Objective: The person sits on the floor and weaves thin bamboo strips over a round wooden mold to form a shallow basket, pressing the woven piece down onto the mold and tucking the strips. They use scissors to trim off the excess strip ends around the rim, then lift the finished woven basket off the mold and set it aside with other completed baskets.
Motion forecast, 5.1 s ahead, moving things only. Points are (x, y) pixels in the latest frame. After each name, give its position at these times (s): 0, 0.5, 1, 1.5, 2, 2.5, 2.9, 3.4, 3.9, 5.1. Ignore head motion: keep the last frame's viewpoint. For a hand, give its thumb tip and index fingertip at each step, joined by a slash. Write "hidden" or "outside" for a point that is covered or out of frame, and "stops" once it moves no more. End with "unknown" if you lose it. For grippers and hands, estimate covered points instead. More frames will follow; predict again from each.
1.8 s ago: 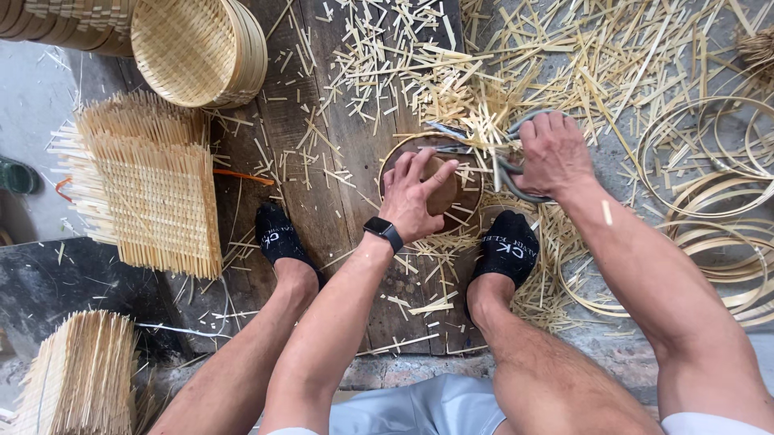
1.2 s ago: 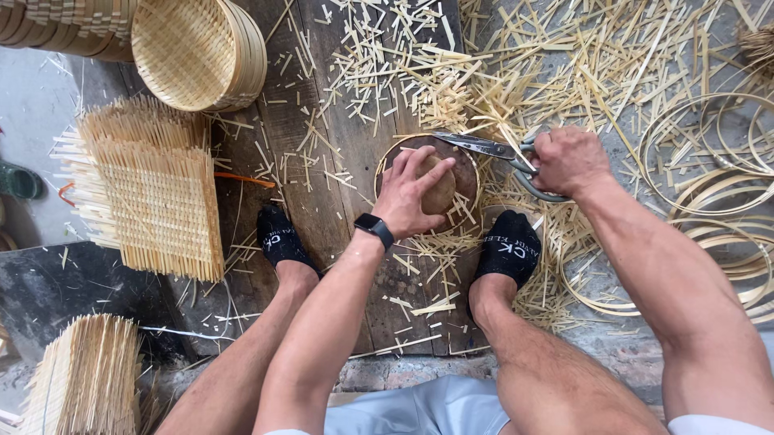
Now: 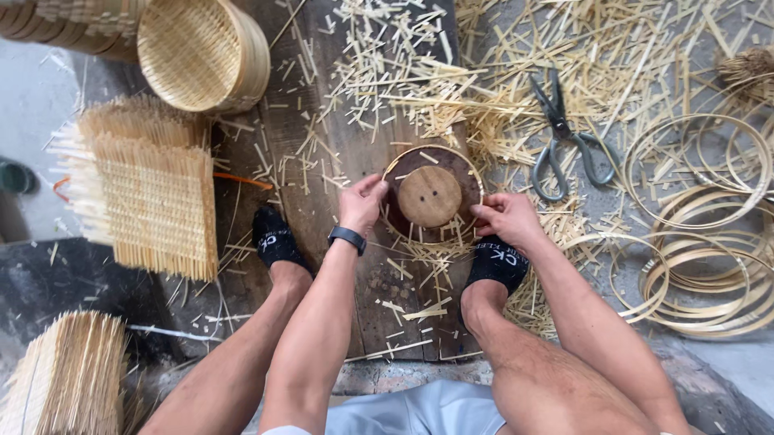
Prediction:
round wooden mold: (431, 195) (433, 185) (436, 187) (487, 202) (479, 191) (415, 160) (415, 157) hidden hidden hidden
shallow woven bamboo basket: (432, 195) (423, 190) (395, 186) (381, 210) outside stops
woven bamboo mat / basket: (157, 205) (157, 205) (157, 205) (157, 205) (157, 205) (141, 191) (143, 187) (411, 173) (403, 182) (388, 182)
left hand: (387, 172)/(381, 166) (396, 207)/(394, 207) (395, 213)/(388, 185) (358, 199)/(358, 207) (420, 158)/(425, 166) (226, 188)/(153, 169) (135, 205)/(108, 189) (413, 241)/(429, 215) (357, 192)/(352, 181) (397, 232)/(399, 231)
right hand: (474, 208)/(477, 207) (471, 214)/(470, 215) (449, 208)/(470, 181) (518, 213)/(498, 184) (518, 194)/(487, 185) (449, 186)/(441, 193) (464, 187)/(457, 192) (462, 166)/(459, 157) (450, 176)/(459, 165) (622, 179)/(659, 167)

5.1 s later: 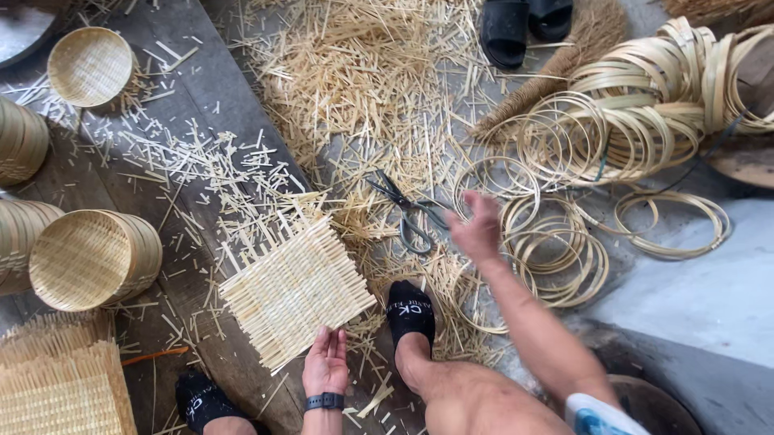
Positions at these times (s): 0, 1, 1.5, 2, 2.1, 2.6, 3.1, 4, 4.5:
woven bamboo mat / basket: (296, 291) (289, 277) stops
thin bamboo hoop: hidden hidden (364, 329) (367, 398) (370, 401) (307, 301) (309, 295) (305, 288) (292, 270)
left hand: (321, 331)/(324, 330) (291, 261)/(325, 255) (281, 306)/(300, 292) (276, 283)/(303, 328) (266, 284)/(296, 330) (218, 289)/(254, 299) (233, 272)/(243, 296) (229, 281)/(249, 293) (229, 290)/(240, 282)
right hand: (446, 213)/(460, 197) (482, 248)/(467, 244) (333, 285)/(330, 271) (302, 348)/(305, 337) (300, 351)/(300, 343) (314, 246)/(321, 224) (328, 217)/(349, 246) (334, 218)/(335, 246) (333, 240)/(336, 231)

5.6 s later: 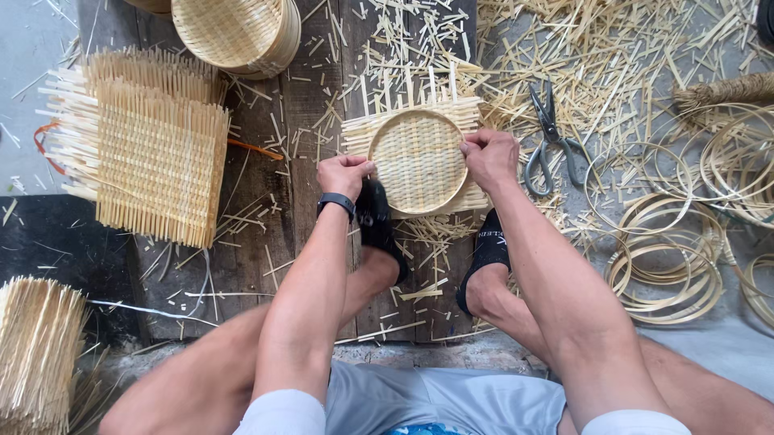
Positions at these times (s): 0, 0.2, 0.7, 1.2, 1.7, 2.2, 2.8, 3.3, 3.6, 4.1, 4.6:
large metal scissors: (551, 138) (551, 138) (551, 138) (551, 138) (551, 138) (551, 138) (551, 149) (541, 152) (541, 192) (503, 181) (503, 163)
round wooden mold: hidden hidden hidden hidden hidden hidden (419, 169) (430, 176) (437, 155) (430, 160) (435, 164)
woven bamboo mat / basket: (415, 161) (415, 161) (415, 161) (431, 144) (419, 158) (423, 166) (428, 167) (444, 168) (452, 143) (436, 153) (438, 156)
left hand: (371, 166)/(364, 161) (371, 164)/(365, 159) (373, 164)/(367, 158) (413, 118)/(413, 113) (414, 119)/(412, 120) (421, 141)/(400, 134) (414, 222)/(429, 208) (459, 199)/(427, 142) (463, 181)/(443, 133) (460, 183)/(427, 133) (454, 197)/(448, 139)
right hand: (464, 145)/(466, 138) (463, 148)/(466, 142) (465, 147)/(470, 141) (395, 212)/(397, 164) (425, 130)/(426, 112) (476, 104)/(468, 108) (532, 183)/(540, 178) (536, 186)/(564, 164) (532, 198)/(528, 198) (498, 198)/(520, 188) (523, 172)/(535, 170)

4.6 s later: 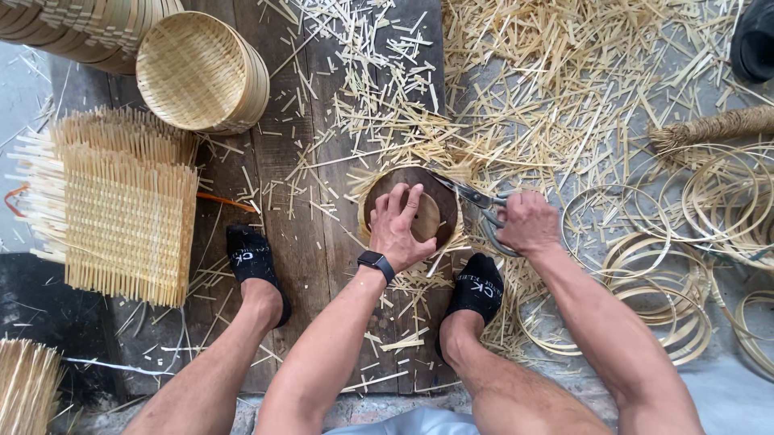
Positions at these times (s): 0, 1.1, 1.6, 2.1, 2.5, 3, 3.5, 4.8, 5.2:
large metal scissors: (483, 202) (479, 199) (487, 204) (481, 203) (483, 202) (465, 196) (461, 195) (463, 199) (537, 167)
left hand: (431, 243)/(421, 186) (431, 250)/(428, 189) (437, 254)/(423, 195) (422, 250)/(421, 197) (410, 252)/(431, 205) (440, 237)/(407, 188) (422, 249)/(422, 192) (421, 256)/(431, 206) (425, 255)/(432, 205)
right hand: (502, 211)/(515, 209) (509, 204)/(516, 202) (506, 203)/(517, 203) (504, 212)/(512, 204) (496, 208)/(512, 201) (478, 216)/(503, 200) (488, 208)/(501, 198) (491, 200)/(499, 202) (537, 192)/(558, 196)

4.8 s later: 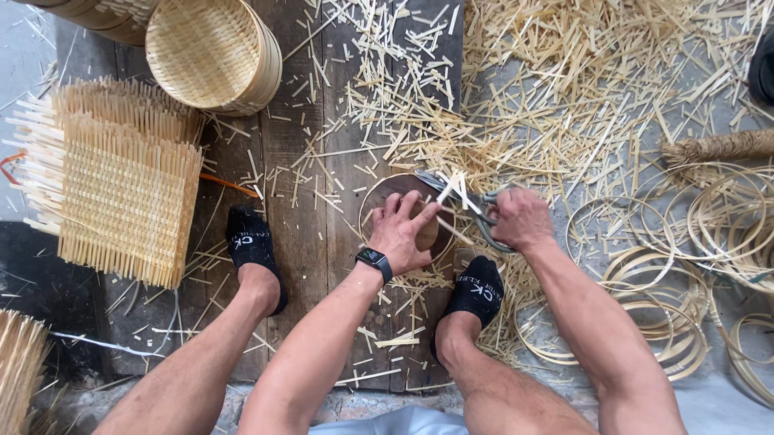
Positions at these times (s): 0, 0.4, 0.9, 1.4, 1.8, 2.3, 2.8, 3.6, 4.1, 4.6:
large metal scissors: (469, 202) (546, 175) (542, 182) stops
round wooden mold: (408, 219) (409, 221) (415, 243) (415, 243) (414, 235) (411, 216) (429, 211) (446, 234) (484, 249) (448, 221)
woven bamboo mat / basket: (406, 219) (408, 221) (423, 243) (426, 245) (420, 241) (413, 223) (417, 207) (401, 213) (355, 217) outside
left hand: (423, 256)/(437, 207) (428, 256)/(439, 206) (408, 182)/(400, 181) (415, 187)/(404, 179) (382, 218)/(377, 215) (393, 239)/(396, 240) (399, 240)/(398, 217) (386, 192)/(394, 183) (327, 240)/(330, 240) (410, 205)/(411, 204)
right hand: (497, 206)/(504, 208) (543, 201)/(564, 206) (448, 217)/(450, 212) (449, 223)/(454, 227) (450, 233)/(452, 234) (443, 233)/(439, 239) (439, 225)/(451, 211) (470, 245)/(452, 228) (515, 264)/(495, 239) (484, 228)/(457, 217)

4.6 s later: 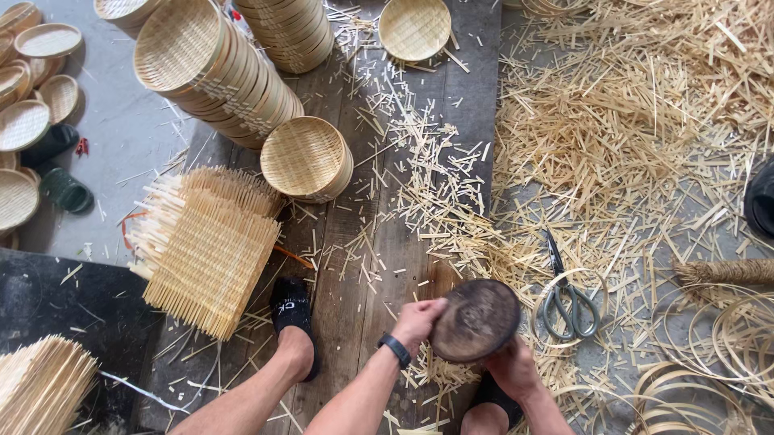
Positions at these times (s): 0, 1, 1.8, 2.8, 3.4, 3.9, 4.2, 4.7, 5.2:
round wooden mold: (475, 320) (430, 296) hidden hidden hidden hidden hidden hidden hidden
square woven bamboo mat: (214, 266) (149, 233) (429, 304) stops
thin bamboo hoop: (570, 308) (578, 394) outside (559, 290) (444, 357) (431, 338) (434, 307) (430, 300) (432, 298)
left hand: (442, 300)/(442, 300) (183, 277)/(168, 257) (386, 300)/(380, 289) (458, 294)/(479, 308) (394, 252)/(380, 277) (367, 249)/(368, 275) (371, 253)/(385, 263) (389, 291)/(385, 283) (392, 285)/(386, 278)
right hand: (510, 329)/(485, 316) (544, 332)/(541, 331) (470, 316)/(476, 309) (587, 337)/(573, 327) (500, 273)/(515, 319) (517, 279)/(481, 293) (504, 289)/(506, 278) (477, 299)/(481, 291) (478, 294)/(482, 288)

